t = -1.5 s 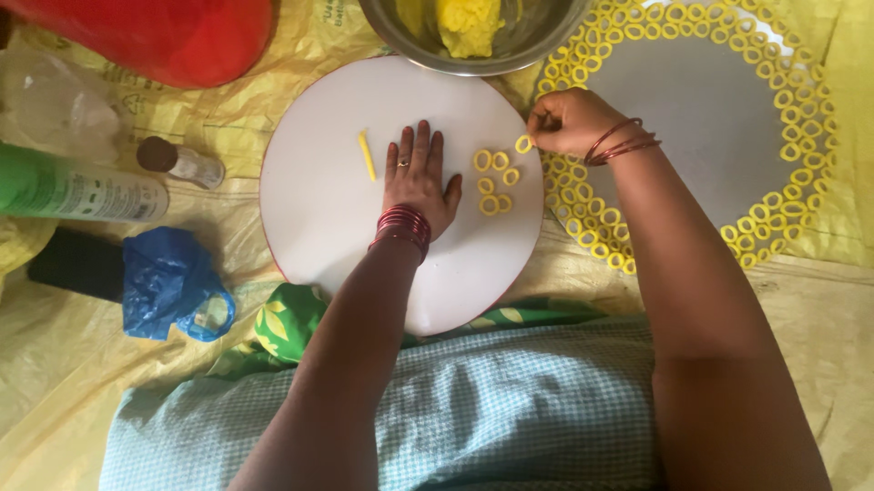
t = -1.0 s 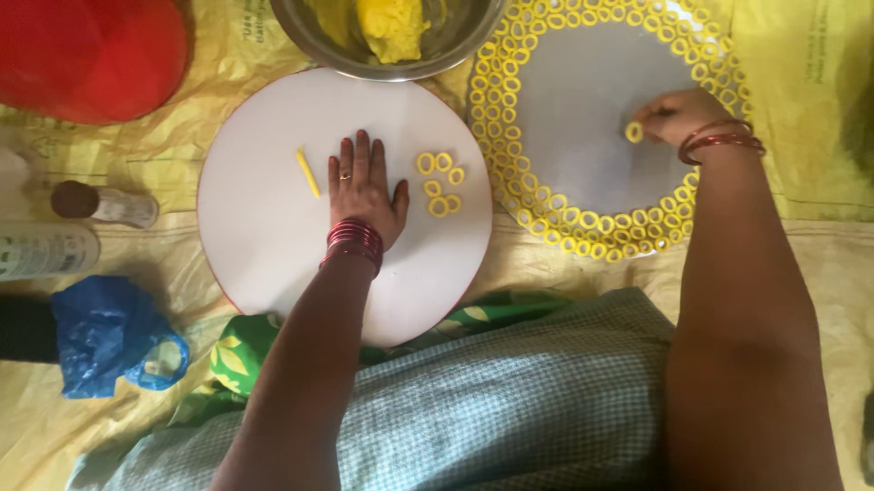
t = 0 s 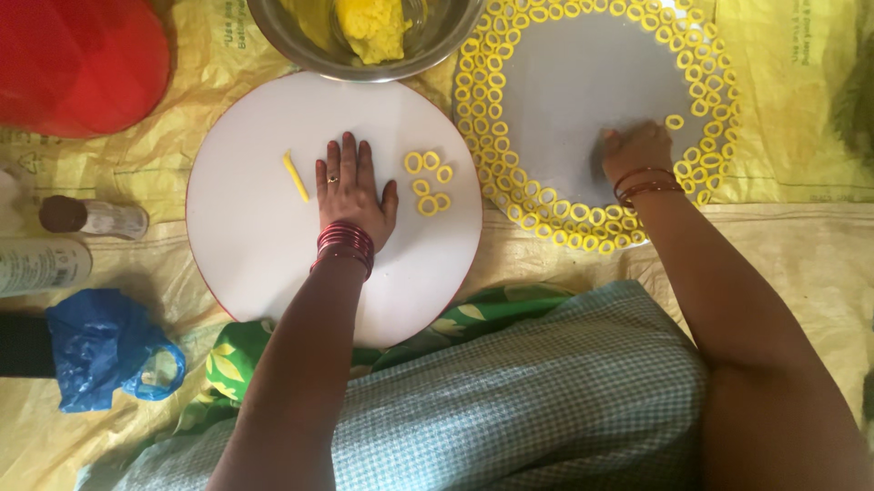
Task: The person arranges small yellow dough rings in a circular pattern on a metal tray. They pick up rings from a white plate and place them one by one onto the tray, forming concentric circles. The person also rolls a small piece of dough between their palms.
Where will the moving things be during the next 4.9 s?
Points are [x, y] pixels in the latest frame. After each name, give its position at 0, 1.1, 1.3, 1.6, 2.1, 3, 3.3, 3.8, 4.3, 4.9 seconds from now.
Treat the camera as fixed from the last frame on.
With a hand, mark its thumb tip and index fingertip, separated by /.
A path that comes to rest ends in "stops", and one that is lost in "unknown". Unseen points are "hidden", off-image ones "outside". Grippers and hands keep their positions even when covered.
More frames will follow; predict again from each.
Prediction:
yellow dough ring: [444, 175] [444, 175] [444, 175] [444, 175] [447, 183] [597, 150] [642, 141] [665, 138] hidden hidden
right hand: [610, 135]/[652, 128] [626, 124]/[663, 129] [619, 124]/[652, 133] [523, 135]/[522, 130] [449, 177]/[455, 172] [612, 139]/[620, 139] [551, 154]/[598, 126] [597, 129]/[649, 120] [626, 124]/[682, 121] [618, 127]/[664, 112]

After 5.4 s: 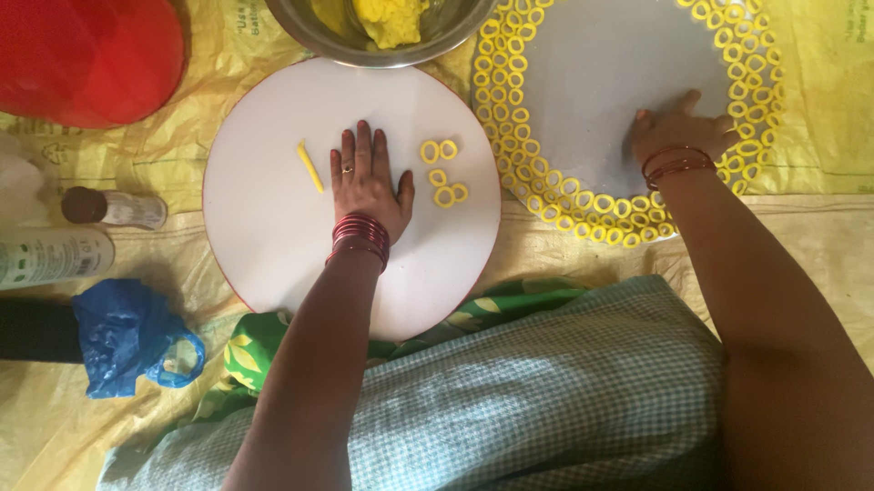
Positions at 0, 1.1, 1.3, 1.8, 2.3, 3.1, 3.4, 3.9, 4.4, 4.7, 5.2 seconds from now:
yellow dough ring: [448, 149] [452, 151] [485, 123] [740, 107] [722, 122] [722, 122] [719, 120] [720, 120] [632, 124] [566, 133] [556, 135]
right hand: [646, 115]/[698, 92] [454, 143]/[461, 139] [491, 117]/[500, 112] [748, 94]/[748, 89] [750, 111]/[741, 111] [794, 123]/[762, 112] [751, 142]/[730, 127] [765, 147]/[720, 125] [676, 131]/[636, 126] [610, 131]/[570, 138] [602, 134]/[561, 140]

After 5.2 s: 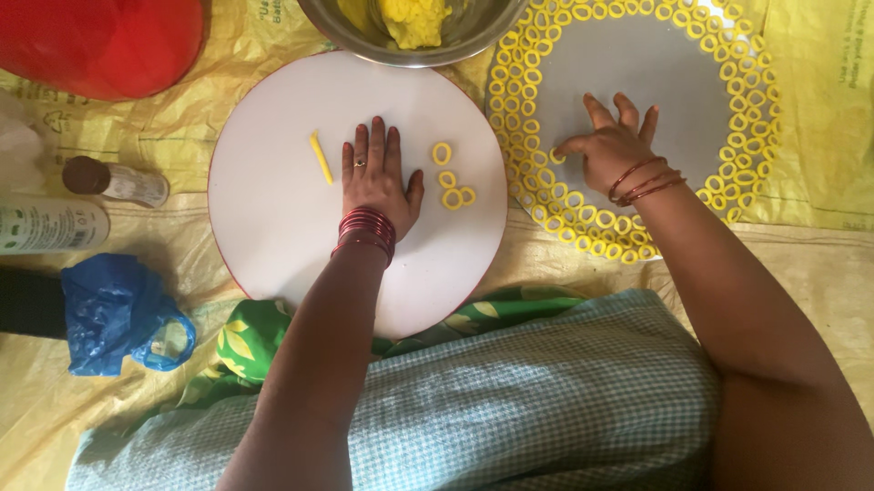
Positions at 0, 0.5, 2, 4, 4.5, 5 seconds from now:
yellow dough ring: [467, 195] [467, 195] [477, 202] [560, 153] stops
right hand: [599, 159]/[560, 160] [577, 155]/[553, 158] [489, 211]/[489, 204] [587, 163]/[565, 157] [581, 164]/[561, 159] [539, 169]/[522, 165]

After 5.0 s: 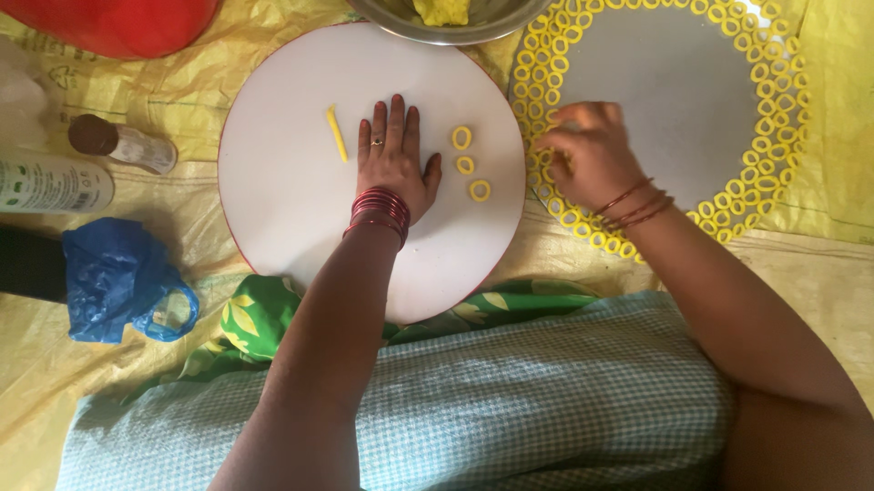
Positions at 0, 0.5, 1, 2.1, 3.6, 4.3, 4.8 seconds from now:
yellow dough ring: [479, 190] [478, 190] [510, 175] [573, 127] [577, 142] stops
yellow dough ring: [462, 138] [462, 138] [462, 138] [462, 138] [465, 145] [538, 98] [562, 121]
right hand: [559, 160]/[542, 154] [502, 191]/[488, 193] [533, 176]/[514, 177] [595, 122]/[584, 120] [481, 157]/[473, 148] [538, 112]/[536, 106] [566, 126]/[562, 123]

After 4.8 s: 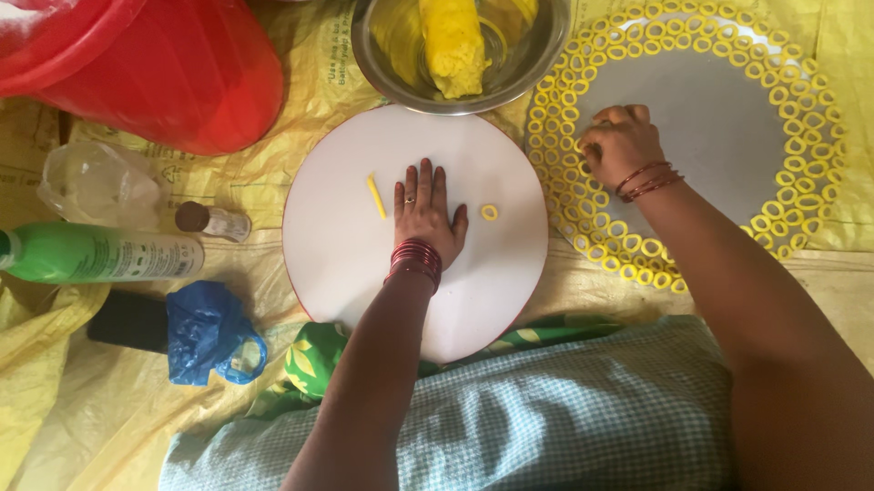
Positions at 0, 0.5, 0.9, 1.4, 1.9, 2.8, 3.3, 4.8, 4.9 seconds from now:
yellow dough ring: [489, 213] [489, 213] [489, 213] [488, 216] [577, 130] [587, 131] hidden hidden hidden
right hand: [590, 152]/[585, 149] [593, 156]/[586, 152] [530, 185]/[528, 180] [496, 223]/[499, 218] [571, 133]/[577, 131] [608, 137]/[595, 127] [469, 279]/[457, 254] [394, 258]/[383, 226] [390, 251]/[381, 218]

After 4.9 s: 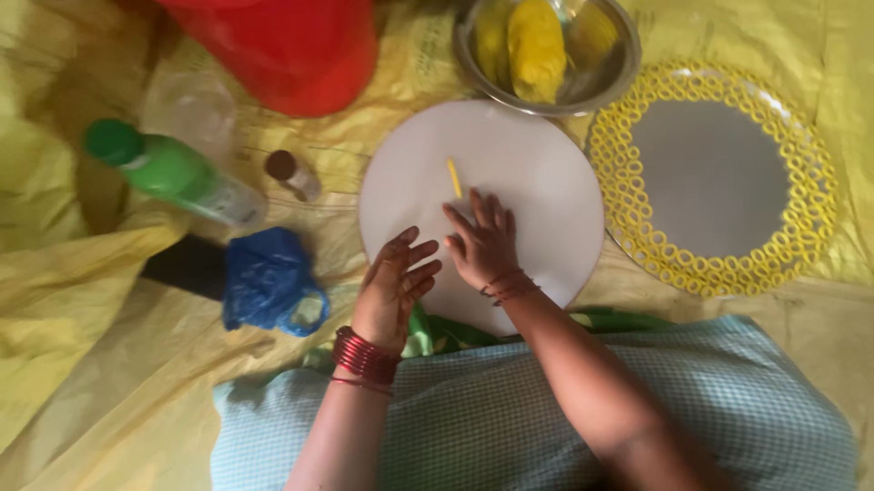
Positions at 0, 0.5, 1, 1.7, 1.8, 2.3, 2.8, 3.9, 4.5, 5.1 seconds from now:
thin yellow dough strip: [455, 179] [493, 173] [506, 313] [491, 385] [484, 389] [479, 399] [481, 399] [495, 400] [492, 371] [499, 378]
left hand: [395, 250]/[414, 234] [399, 254]/[418, 245] [441, 279]/[426, 240] [457, 292]/[451, 273] [457, 291]/[455, 277] [457, 298]/[451, 278] [454, 285]/[458, 290] [456, 290]/[459, 288] [452, 282]/[456, 278] [422, 269]/[423, 250]
right hand: [448, 240]/[447, 207] [445, 219]/[447, 203] [455, 251]/[450, 237] [483, 285]/[477, 271] [482, 284]/[476, 275] [483, 289]/[478, 275] [481, 282]/[473, 281] [471, 294]/[467, 283] [488, 269]/[479, 269] [483, 278]/[477, 264]

